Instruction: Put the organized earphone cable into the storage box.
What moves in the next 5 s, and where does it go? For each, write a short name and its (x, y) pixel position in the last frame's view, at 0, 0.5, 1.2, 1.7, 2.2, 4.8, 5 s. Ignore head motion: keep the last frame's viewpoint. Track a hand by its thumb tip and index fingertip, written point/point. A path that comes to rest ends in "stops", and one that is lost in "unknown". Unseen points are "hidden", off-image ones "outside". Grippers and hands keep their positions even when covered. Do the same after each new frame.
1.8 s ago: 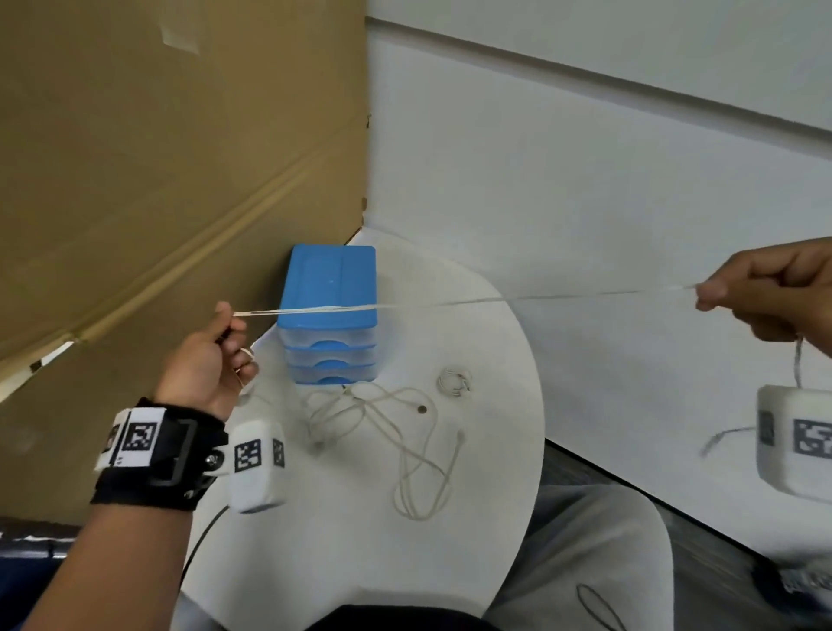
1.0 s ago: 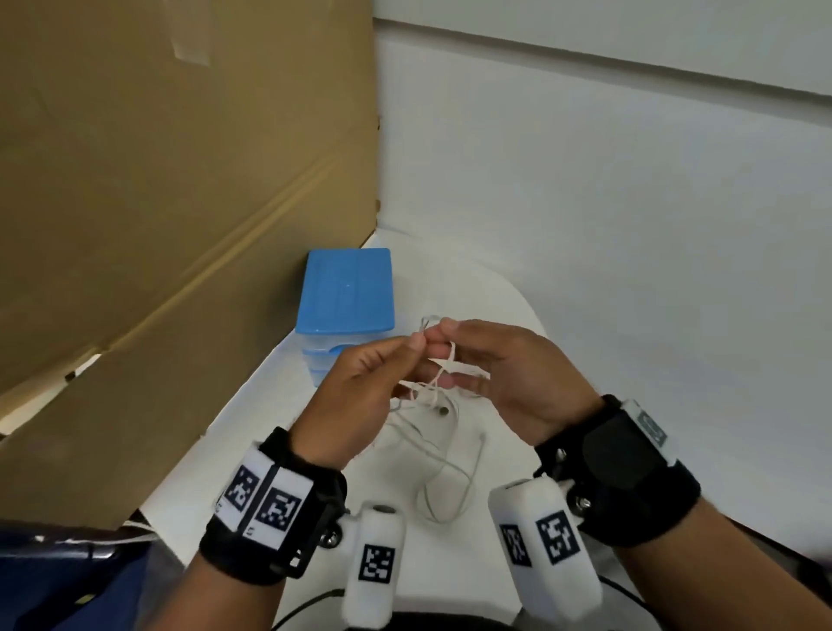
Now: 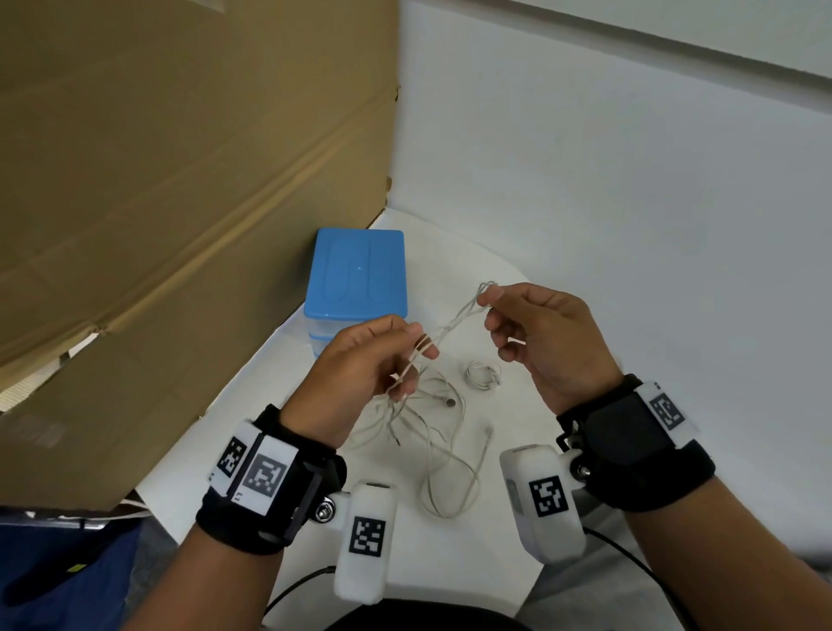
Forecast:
thin white earphone cable: (442, 333) (422, 339) (423, 281) (494, 203) hidden outside (580, 41)
left hand: (423, 329)/(422, 355) (388, 306)/(372, 321) (381, 264)/(363, 279) (415, 261)/(418, 256) unknown
right hand: (490, 296)/(480, 309) (466, 305)/(452, 318) (476, 254)/(476, 273) (613, 110)/(606, 151) unknown

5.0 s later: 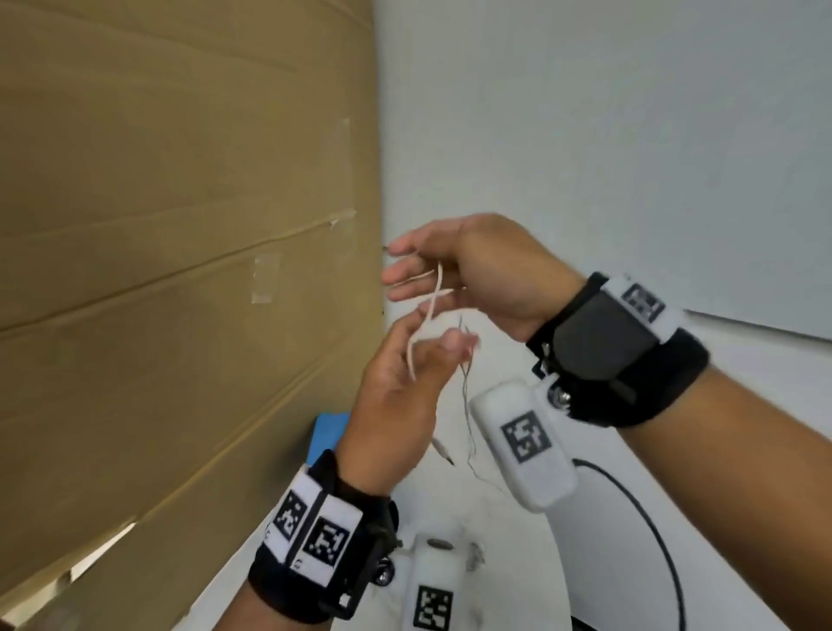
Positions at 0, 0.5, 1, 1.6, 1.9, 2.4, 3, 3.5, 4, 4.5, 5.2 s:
thin white earphone cable: (449, 345) (391, 528) (398, 525) (396, 533) (379, 558) (391, 555) (398, 554) (403, 546) (398, 541) (376, 549) (383, 549)
left hand: (458, 333)/(460, 314) (372, 491)/(358, 531) (367, 510)/(392, 520) (386, 533)/(398, 556) (384, 523)/(402, 536) (396, 521)/(409, 532) (382, 509)/(387, 533) (403, 526)/(405, 567) (391, 521)/(403, 561) (368, 506)/(394, 515) (368, 509)/(364, 564)
right hand: (426, 243)/(400, 250) (405, 447)/(383, 432) (411, 543)/(401, 543) (418, 516)/(402, 531) (369, 598)/(354, 627) (394, 582)/(381, 608) (397, 574)/(392, 603) (429, 529)/(419, 549) (431, 498)/(422, 522) (385, 599)/(396, 626) (388, 574)/(379, 582)

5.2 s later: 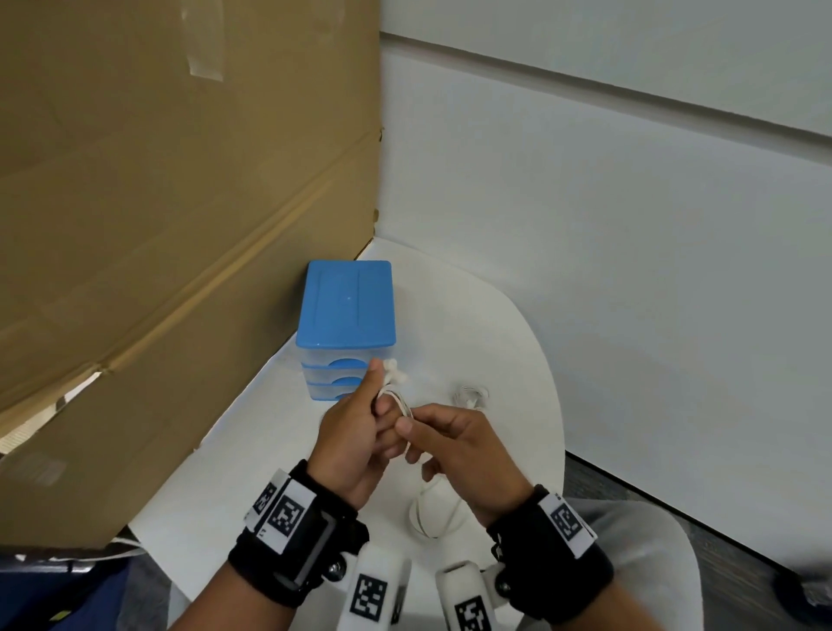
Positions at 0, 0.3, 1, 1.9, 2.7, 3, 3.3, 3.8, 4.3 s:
thin white earphone cable: (397, 398) (400, 393) (405, 406) (427, 419) (470, 485) (490, 432) (497, 433) stops
off-white earphone cable: (433, 507) (433, 507) (433, 507) (433, 507) (433, 507) (433, 507) (433, 507) (433, 507) (428, 440)
left hand: (379, 359)/(377, 413) (381, 358)/(407, 396) (384, 389)/(395, 417) (401, 398)/(433, 412) (453, 487)/(459, 483) (450, 473)/(441, 434) (435, 469)/(428, 447) (431, 491)/(399, 504) (411, 473)/(415, 486)
right hand: (403, 421)/(393, 428) (408, 410)/(401, 419) (421, 393)/(410, 390) (429, 418)/(426, 386) (463, 467)/(461, 475) (501, 423)/(497, 430) (509, 429)/(511, 421) (500, 452)/(508, 474) (418, 446)/(445, 468)

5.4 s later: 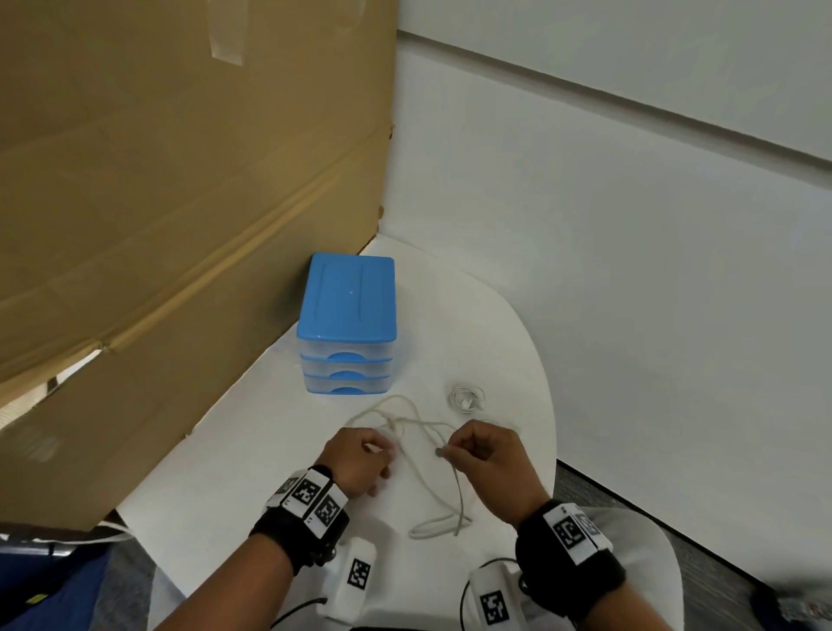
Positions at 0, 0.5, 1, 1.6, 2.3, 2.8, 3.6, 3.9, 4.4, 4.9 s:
off-white earphone cable: (416, 449) (424, 439) (418, 437) (431, 434) (429, 349) (447, 319) (451, 329) (463, 323) (450, 296) (358, 338)
left hand: (393, 447)/(397, 450) (384, 468)/(392, 466) (387, 462)/(390, 463) (400, 399)/(399, 430) (410, 355)/(424, 391) (408, 337)/(421, 369) (396, 371)/(414, 383) (422, 356)/(437, 366) (400, 351)/(413, 388) (311, 320)/(336, 314)
right hand: (444, 451)/(452, 459) (455, 437)/(460, 445) (438, 454)/(436, 428) (431, 391)/(426, 389) (443, 334)/(434, 354) (410, 369)/(420, 370) (430, 387)/(416, 410) (433, 371)/(441, 387) (447, 337)/(442, 352) (388, 445)/(382, 458)

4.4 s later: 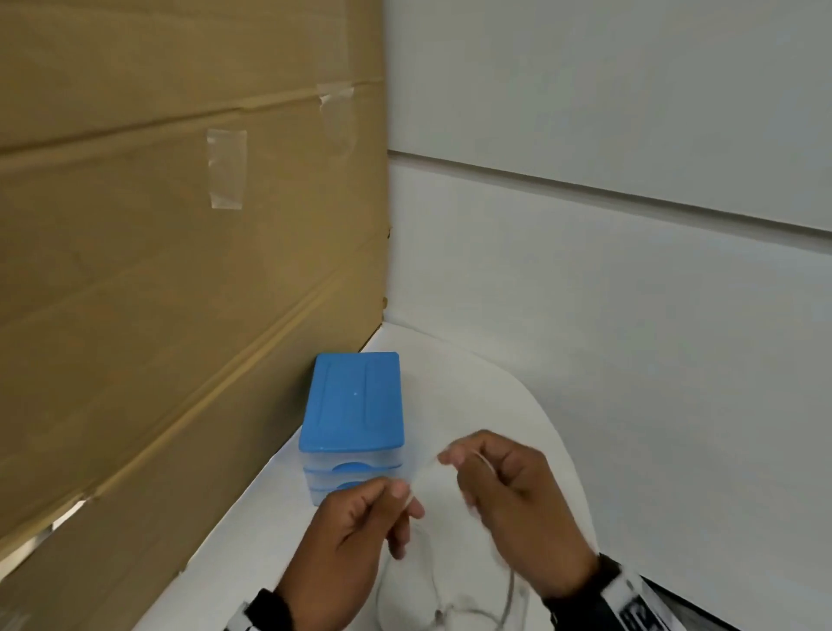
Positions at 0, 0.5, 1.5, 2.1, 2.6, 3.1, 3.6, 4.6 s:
off-white earphone cable: (426, 501) (346, 490) (423, 512) (431, 550) (370, 488) (393, 467) (448, 523) (437, 528)
left hand: (404, 473)/(422, 514) (310, 439)/(335, 430) (410, 480)/(431, 547) (445, 516)/(457, 569) (353, 447)/(387, 457) (360, 431)/(388, 476) (433, 477)/(444, 560) (413, 473)/(430, 532)
right hand: (454, 451)/(449, 472) (398, 588)/(392, 607) (484, 472)/(484, 490) (535, 427)/(521, 424) outside (477, 511)/(465, 518) (460, 510)/(447, 528) (437, 507)/(428, 518)

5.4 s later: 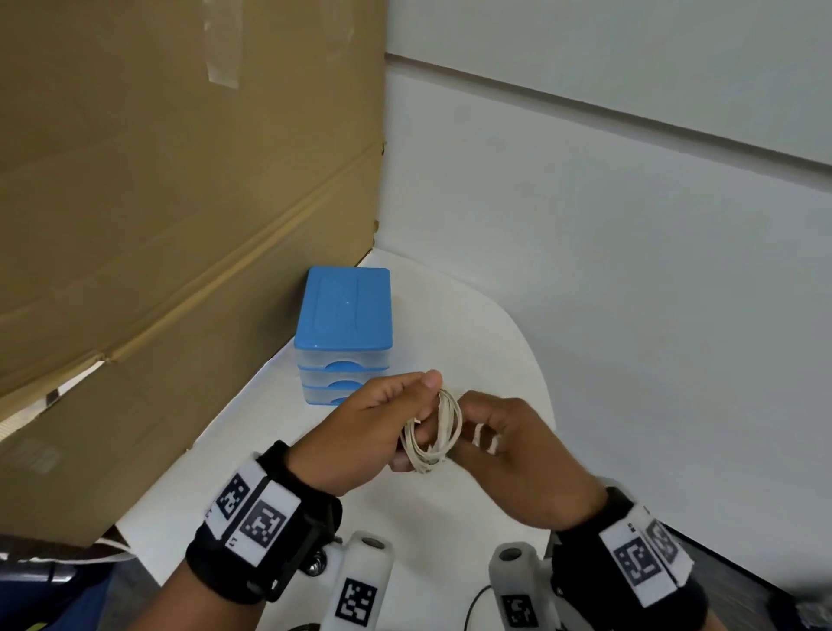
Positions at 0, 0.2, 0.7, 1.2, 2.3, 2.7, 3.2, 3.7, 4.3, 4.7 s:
off-white earphone cable: (433, 429) (422, 419) (420, 394) (413, 402) (409, 382) (401, 385) (378, 381) (383, 380) (393, 389) (400, 391)
left hand: (438, 372)/(420, 428) (425, 363)/(413, 417) (405, 362)/(423, 409) (402, 362)/(430, 399) (402, 354)/(410, 381) (407, 348)/(403, 388) (375, 340)/(381, 387) (368, 330)/(375, 390) (389, 345)/(387, 392) (387, 344)/(413, 387)
right hand: (439, 440)/(432, 444) (423, 441)/(411, 435) (437, 392)/(426, 389) (421, 396)/(408, 397) (420, 408)/(430, 368) (395, 413)/(385, 399) (388, 413)/(401, 412) (381, 402)/(376, 398) (390, 409)/(384, 408) (408, 388)/(396, 373)

